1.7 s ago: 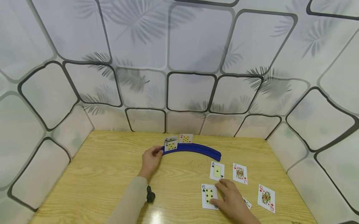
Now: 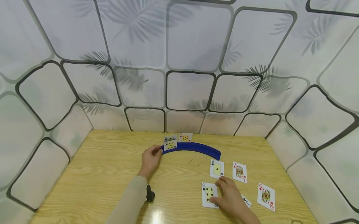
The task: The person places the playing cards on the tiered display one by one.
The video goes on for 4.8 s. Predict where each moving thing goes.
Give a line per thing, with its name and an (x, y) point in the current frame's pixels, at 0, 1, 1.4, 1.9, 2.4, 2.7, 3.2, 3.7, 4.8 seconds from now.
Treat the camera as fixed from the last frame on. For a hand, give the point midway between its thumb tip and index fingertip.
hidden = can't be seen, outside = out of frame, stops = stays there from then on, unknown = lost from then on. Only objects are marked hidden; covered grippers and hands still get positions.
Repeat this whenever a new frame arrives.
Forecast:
six of spades card: (210, 195) (208, 187) (204, 179) (200, 167) (196, 158) (194, 155) (190, 149) (188, 146) (186, 144)
right hand: (212, 192) (213, 180) (209, 171) (205, 163) (202, 156) (199, 153) (195, 147) (193, 144) (190, 143)

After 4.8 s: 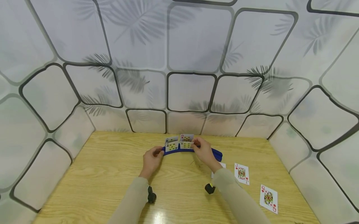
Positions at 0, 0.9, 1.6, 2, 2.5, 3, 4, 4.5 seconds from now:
right hand: (191, 144) (191, 145) (192, 144) (196, 146) (207, 149) (222, 157) (224, 166) (222, 169)

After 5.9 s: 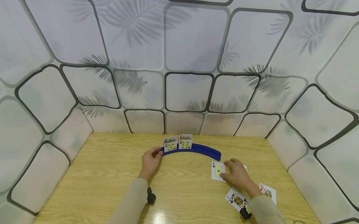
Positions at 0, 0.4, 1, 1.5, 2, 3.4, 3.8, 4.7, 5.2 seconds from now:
ace of spades card: (219, 171) (219, 171) (218, 171) (215, 162) (212, 156) (206, 142) (204, 141) stops
right hand: (221, 169) (222, 169) (222, 165) (220, 158) (218, 153) (210, 140) (209, 139) stops

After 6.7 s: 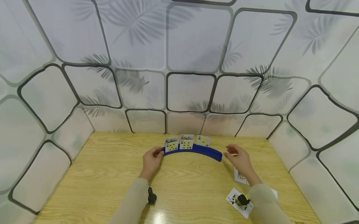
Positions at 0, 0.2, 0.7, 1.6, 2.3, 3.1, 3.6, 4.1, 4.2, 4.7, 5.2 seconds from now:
jack of diamonds card: (240, 177) (240, 177) (240, 177) (240, 177) (242, 174) (242, 173) (242, 173) (234, 167) (232, 164) (226, 161) (221, 157)
right hand: (225, 149) (228, 151) (237, 158) (242, 168) (241, 169) (242, 170) (242, 167) (237, 157) (236, 156) (229, 152) (223, 149)

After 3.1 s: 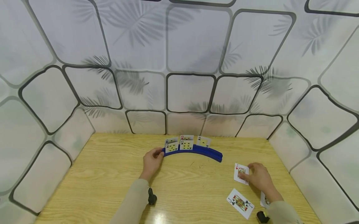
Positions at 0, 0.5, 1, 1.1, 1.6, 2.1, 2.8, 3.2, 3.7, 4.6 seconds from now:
jack of diamonds card: (241, 174) (241, 173) (234, 167) (231, 164) (226, 161) (220, 157) (209, 151) (205, 149) (203, 147) (202, 147)
right hand: (243, 170) (243, 167) (237, 158) (236, 156) (230, 153) (223, 149) (214, 147) (211, 146) (207, 145) (206, 146)

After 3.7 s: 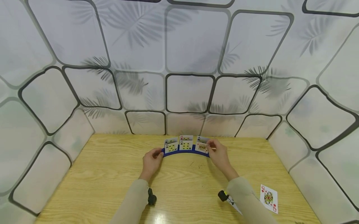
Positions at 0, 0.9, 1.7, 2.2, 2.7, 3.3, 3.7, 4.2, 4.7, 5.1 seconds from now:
right hand: (206, 145) (206, 146) (205, 147) (210, 147) (223, 151) (243, 161) (254, 168) (269, 179) (276, 190) (274, 192)

